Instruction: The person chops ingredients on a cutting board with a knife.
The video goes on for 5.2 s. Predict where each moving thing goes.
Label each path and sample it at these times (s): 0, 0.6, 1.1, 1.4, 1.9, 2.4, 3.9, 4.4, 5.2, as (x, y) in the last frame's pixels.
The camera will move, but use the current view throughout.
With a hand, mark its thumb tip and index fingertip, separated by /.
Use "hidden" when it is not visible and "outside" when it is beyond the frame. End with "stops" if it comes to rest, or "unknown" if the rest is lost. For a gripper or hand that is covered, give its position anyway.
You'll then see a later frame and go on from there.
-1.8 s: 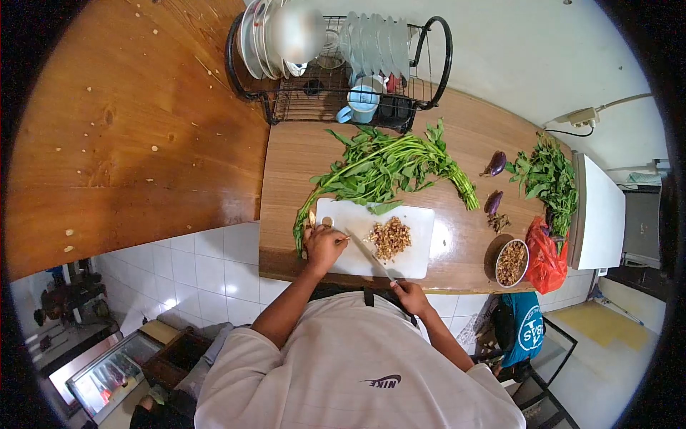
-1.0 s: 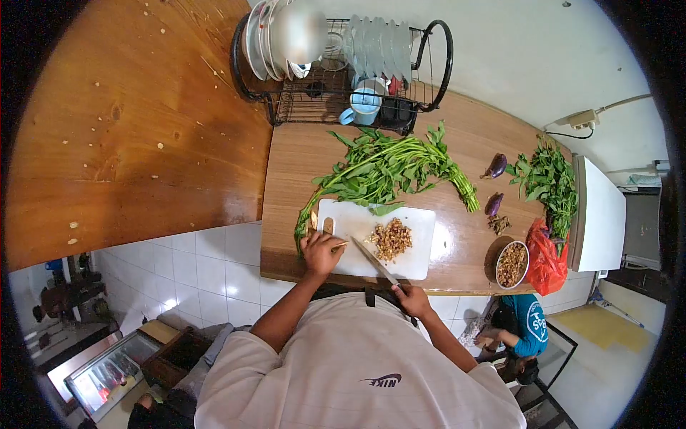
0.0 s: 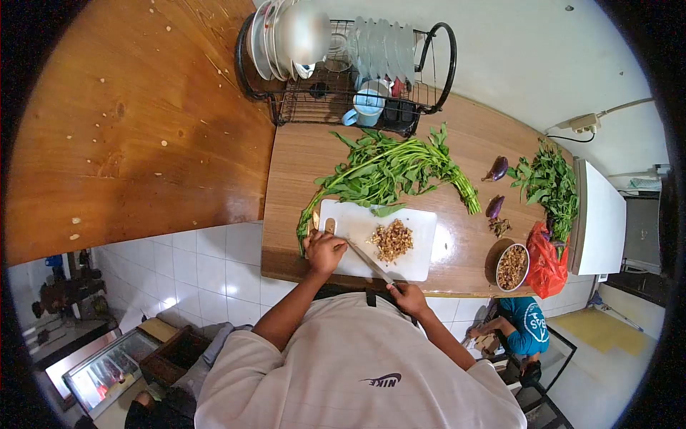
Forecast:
right hand: (387, 285)/(393, 290) (387, 284)/(395, 290) (383, 279)/(392, 286) (383, 284)/(393, 290) (386, 285)/(394, 288) (380, 283)/(389, 287) (372, 276)/(383, 282) (379, 282)/(387, 283) (386, 286)/(393, 292)

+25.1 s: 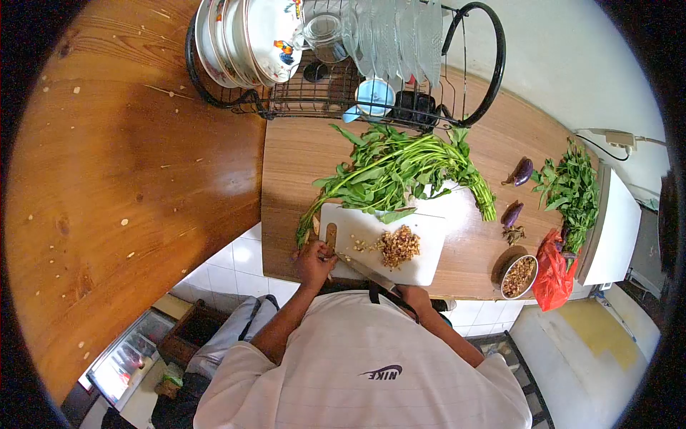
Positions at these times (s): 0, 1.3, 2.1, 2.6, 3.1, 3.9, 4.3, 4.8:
kitchen knife: (375, 278) (374, 273) (392, 281) (396, 283) (417, 256) (403, 258) (396, 258) (392, 267)
left hand: (337, 257)/(326, 250) (338, 259)/(330, 251) (360, 274)/(365, 258) (352, 264)/(353, 240) (370, 264)/(363, 235) (338, 251)/(336, 242) (350, 249)/(348, 245) (360, 251)/(358, 246)
right hand: (398, 293)/(397, 291) (389, 293)/(395, 292) (400, 300)/(411, 297) (408, 306)/(418, 303) (422, 286)/(430, 289) (413, 284)/(422, 290) (409, 286)/(419, 291) (402, 291)/(408, 295)

